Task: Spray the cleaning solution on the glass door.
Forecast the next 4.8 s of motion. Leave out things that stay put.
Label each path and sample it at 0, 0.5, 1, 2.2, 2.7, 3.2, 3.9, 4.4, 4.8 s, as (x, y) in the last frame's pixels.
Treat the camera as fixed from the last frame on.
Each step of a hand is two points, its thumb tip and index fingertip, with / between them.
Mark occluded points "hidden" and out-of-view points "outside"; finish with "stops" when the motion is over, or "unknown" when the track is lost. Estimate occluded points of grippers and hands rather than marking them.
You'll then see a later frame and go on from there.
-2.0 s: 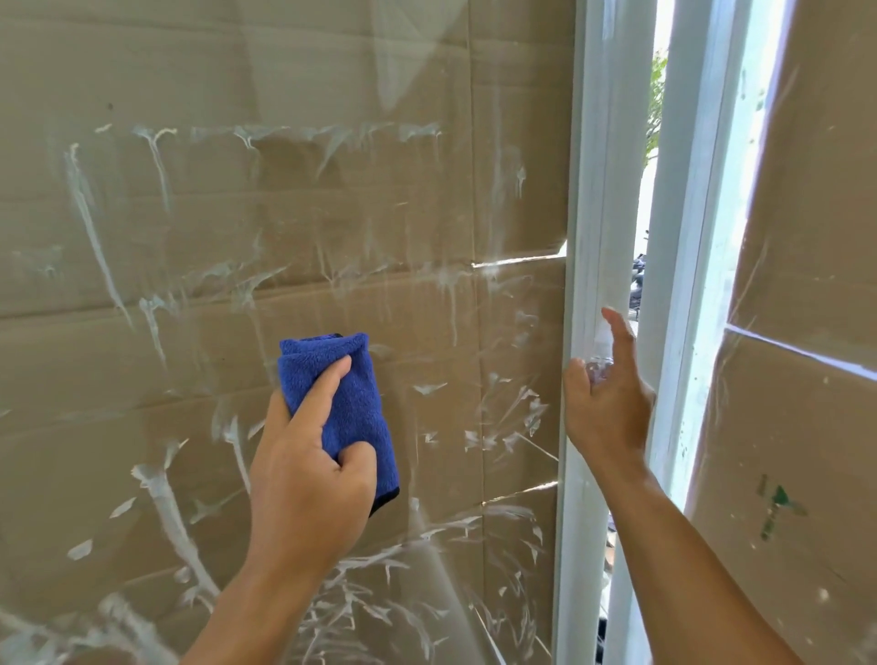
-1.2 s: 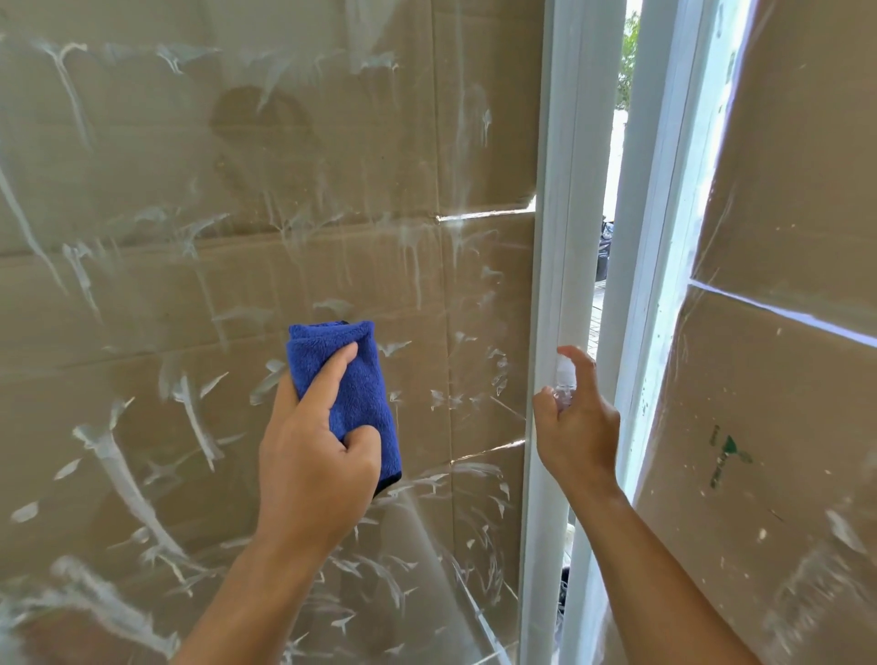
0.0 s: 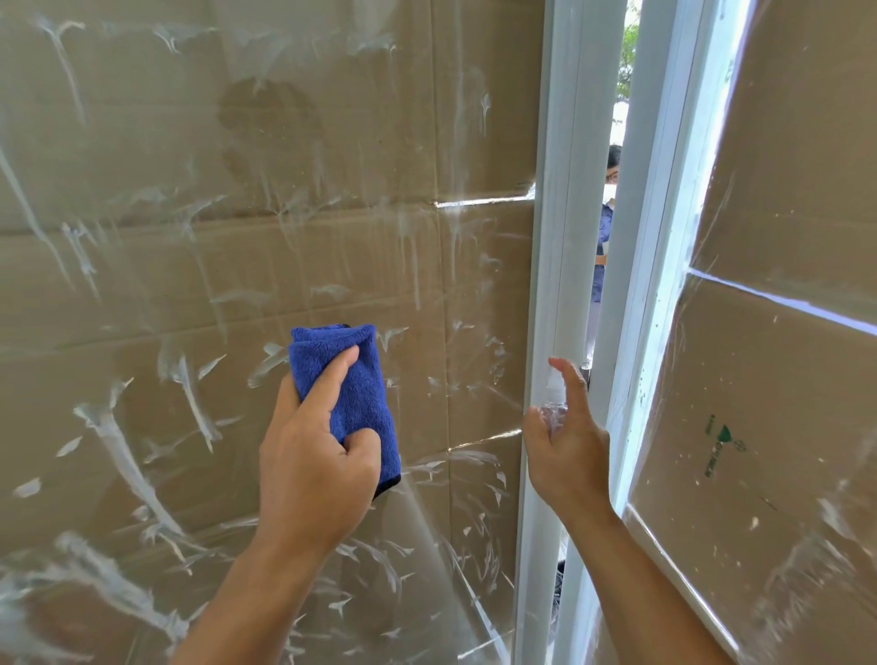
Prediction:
blue microfiber cloth: (352, 399) (345, 403) (316, 411) (188, 430) (136, 438) (91, 442) (5, 481) outside outside
small clear spray bottle: (554, 413) (535, 415) (497, 425) (395, 421) (345, 408) (306, 407) (270, 438) (248, 442) (199, 451)
left hand: (352, 432)/(351, 347) (343, 436)/(342, 354) (317, 443)/(314, 358) (190, 462)/(183, 371) (140, 471)/(129, 377) (98, 477)/(80, 380) (12, 520)/outside outside outside
right hand: (537, 404)/(553, 358) (516, 407)/(528, 357) (480, 417)/(488, 373) (379, 416)/(383, 360) (332, 399)/(329, 347) (282, 408)/(298, 341) (252, 436)/(246, 379) (232, 435)/(226, 380) (185, 443)/(175, 383)

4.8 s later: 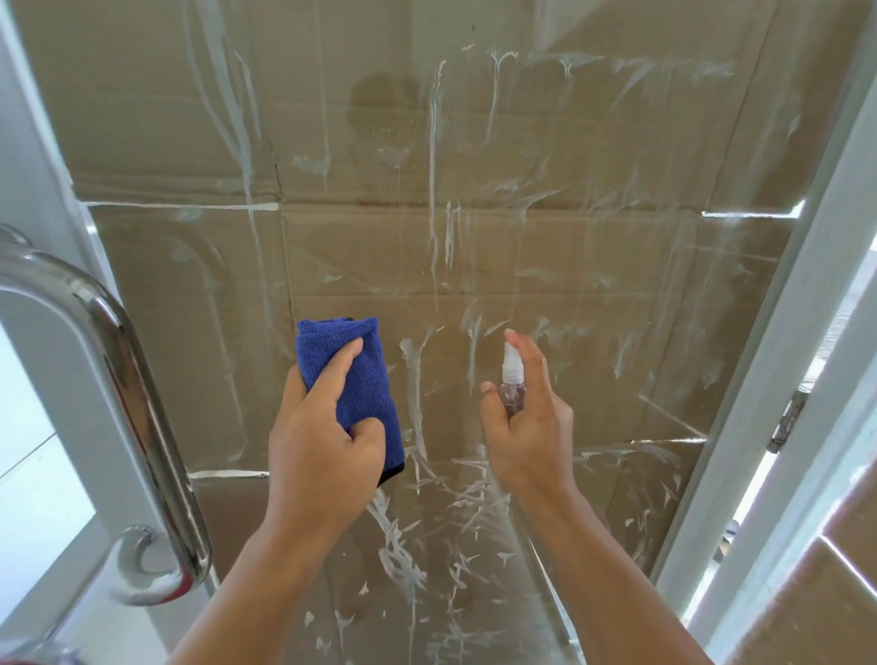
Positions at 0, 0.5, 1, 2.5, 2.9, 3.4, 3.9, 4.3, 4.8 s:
blue microfiber cloth: (356, 392) (307, 405) (267, 443) (191, 544) (210, 570) (229, 612) (228, 630) (224, 603) (247, 631)
small clear spray bottle: (511, 392) (477, 395) (418, 406) (357, 484) (355, 498) (340, 535) (348, 538) (353, 569) (402, 572)
left hand: (356, 419)/(352, 340) (306, 434)/(301, 353) (267, 472)/(262, 390) (191, 585)/(199, 508) (198, 606)/(232, 561) (197, 629)/(251, 607) (205, 636)/(256, 619) (212, 623)/(246, 592) (237, 660)/(265, 615)
right hand: (495, 384)/(502, 335) (461, 384)/(466, 345) (404, 400)/(403, 357) (334, 484)/(346, 423) (341, 497)/(344, 449) (334, 537)/(326, 510) (344, 539)/(332, 510) (351, 566)/(335, 543) (396, 569)/(391, 548)

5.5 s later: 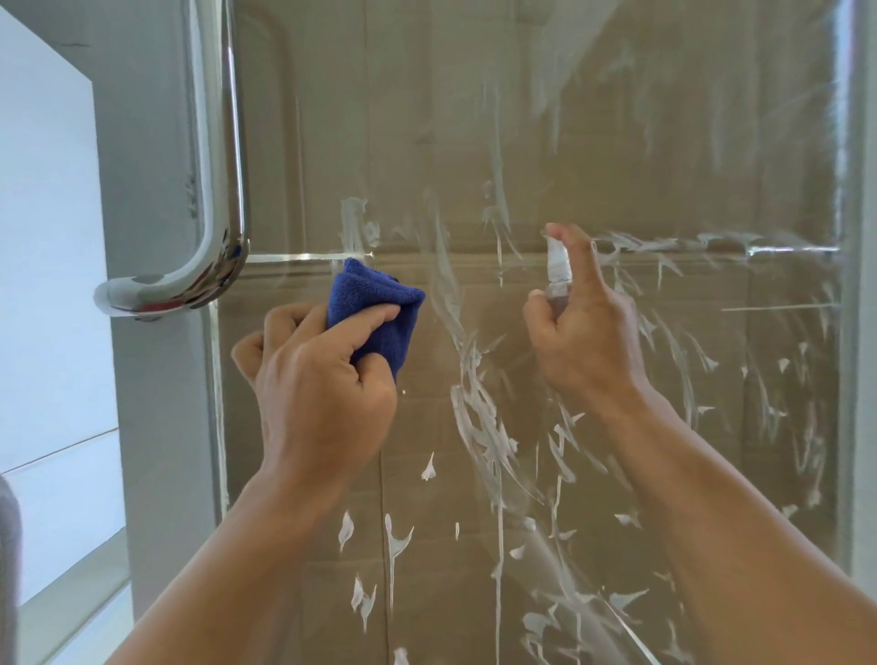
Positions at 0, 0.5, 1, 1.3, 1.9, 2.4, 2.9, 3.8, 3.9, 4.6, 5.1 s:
blue microfiber cloth: (373, 321) (407, 334) (445, 333) (463, 328) (477, 327) (475, 328) (493, 329) (537, 338) (547, 340) (640, 326) (691, 330)
small clear spray bottle: (558, 289) (594, 288) (648, 288) (661, 291) (701, 327) (717, 338) (726, 333) (764, 343) (786, 354) outside outside
left hand: (352, 364)/(392, 304) (394, 349)/(424, 285) (438, 342)/(464, 278) (455, 341)/(482, 276) (466, 345)/(496, 276) (464, 349)/(494, 278) (488, 343)/(514, 278) (534, 351)/(560, 289) (541, 350)/(569, 290) (654, 334)/(659, 277) (715, 352)/(709, 275)
right hand: (544, 295)/(547, 226) (583, 291)/(583, 228) (633, 295)/(638, 227) (643, 285)/(677, 237) (678, 260)/(667, 299) (739, 240)/(697, 321) (729, 255)/(706, 318) (781, 263)/(742, 320) (803, 276)/(766, 319) outside/(869, 306) outside

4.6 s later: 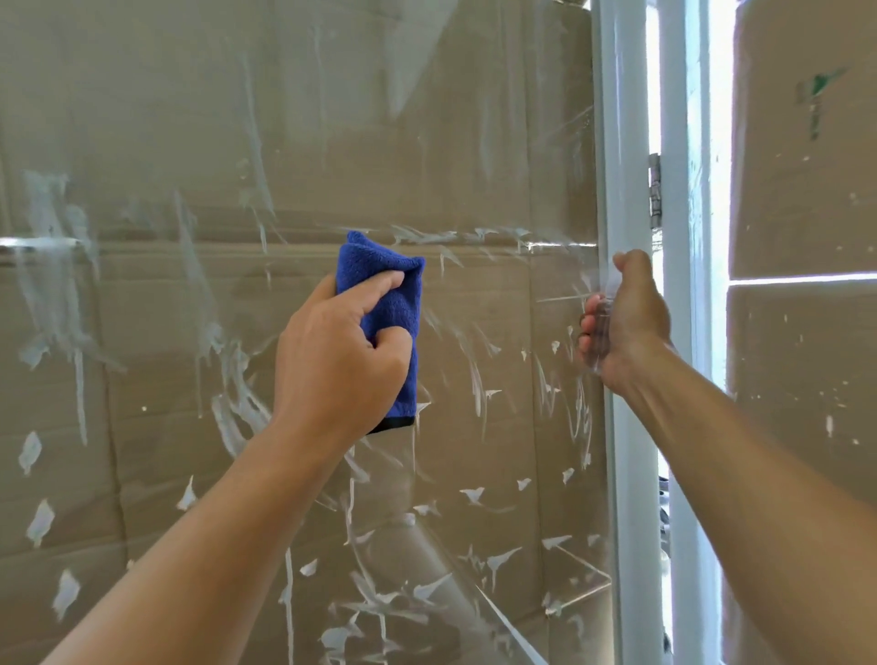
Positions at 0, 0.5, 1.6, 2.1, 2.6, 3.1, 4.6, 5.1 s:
blue microfiber cloth: (382, 315) (447, 318) (488, 377) (506, 400) (509, 416) (505, 427) (457, 449) (418, 483)
small clear spray bottle: (602, 326) (633, 328) (630, 398) (637, 434) (643, 465) (642, 511) (591, 523) (550, 564)
left hand: (391, 323)/(401, 265) (469, 339)/(458, 264) (508, 392)/(495, 324) (526, 415)/(511, 351) (529, 432)/(515, 367) (527, 441)/(511, 377) (480, 456)/(463, 394) (439, 491)/(423, 426)
right hand: (611, 260)/(589, 291) (642, 264)/(624, 306) (639, 339)/(621, 369) (652, 377)/(635, 410) (651, 412)/(636, 441) (646, 454)/(630, 485) (594, 465)/(580, 511) (528, 529)/(527, 531)

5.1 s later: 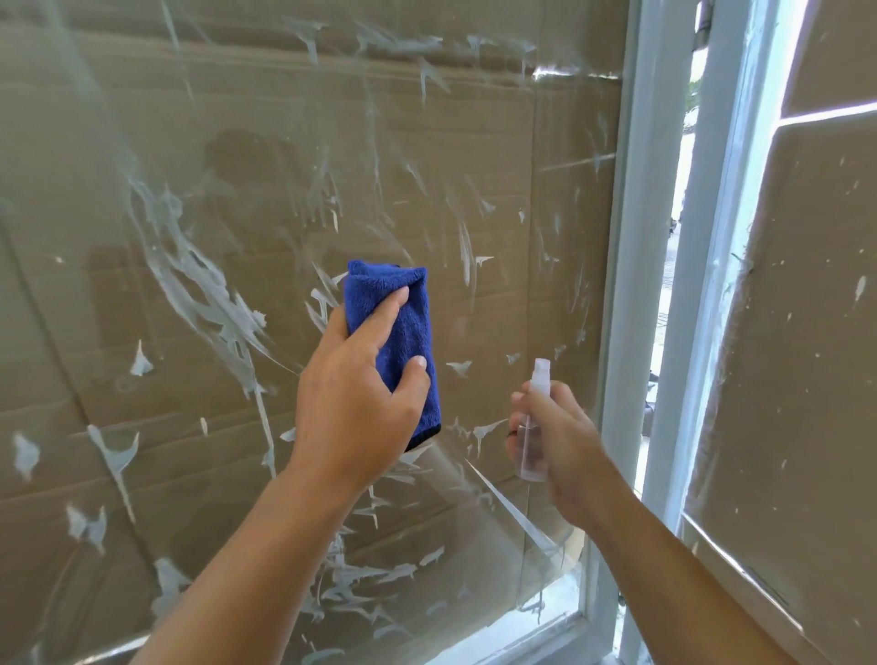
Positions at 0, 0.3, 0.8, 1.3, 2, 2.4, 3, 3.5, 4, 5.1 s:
blue microfiber cloth: (395, 346) (360, 367) (329, 388) (301, 388) (271, 384) (231, 386) (108, 405) outside outside outside
small clear spray bottle: (536, 428) (521, 423) (526, 447) (518, 398) (550, 367) (524, 367) (408, 354) (296, 368) (253, 349) (304, 352)
left hand: (419, 354)/(400, 284) (385, 375)/(363, 303) (359, 398)/(337, 324) (332, 399)/(310, 322) (303, 398)/(278, 318) (266, 398)/(234, 318) (157, 412)/(95, 324) (37, 425)/outside outside outside
right hand: (515, 396)/(514, 399) (510, 396)/(501, 380) (543, 367)/(508, 434) (497, 379)/(544, 303) (515, 358)/(554, 294) (495, 358)/(524, 301) (387, 342)/(397, 273) (267, 358)/(294, 259) (235, 342)/(203, 253) (287, 347)/(278, 291)

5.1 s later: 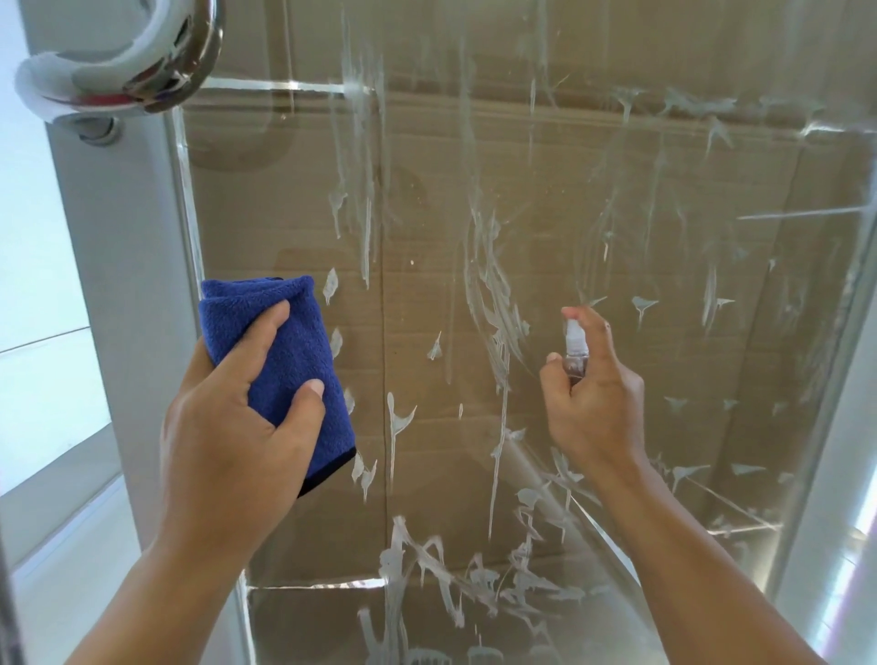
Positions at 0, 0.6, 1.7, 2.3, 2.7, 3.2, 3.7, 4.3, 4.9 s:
blue microfiber cloth: (278, 373) (225, 357) (186, 388) (226, 437) (250, 464) (225, 471) (208, 466) (267, 481) (413, 488)
small clear spray bottle: (575, 363) (476, 303) (395, 348) (436, 437) (438, 501) (413, 520) (419, 546) (481, 562) (575, 562)
left hand: (309, 380)/(276, 296) (256, 364)/(215, 276) (211, 404)/(175, 310) (248, 455)/(223, 364) (273, 483)/(248, 396) (251, 490)/(225, 403) (233, 487)/(204, 400) (289, 497)/(268, 414) (444, 509)/(419, 438)
right hand: (556, 356)/(564, 308) (462, 303)/(472, 221) (386, 344)/(372, 285) (421, 441)/(411, 386) (406, 499)/(473, 407) (370, 518)/(379, 494) (425, 467)/(402, 540) (493, 492)/(467, 548) (588, 499)/(563, 538)

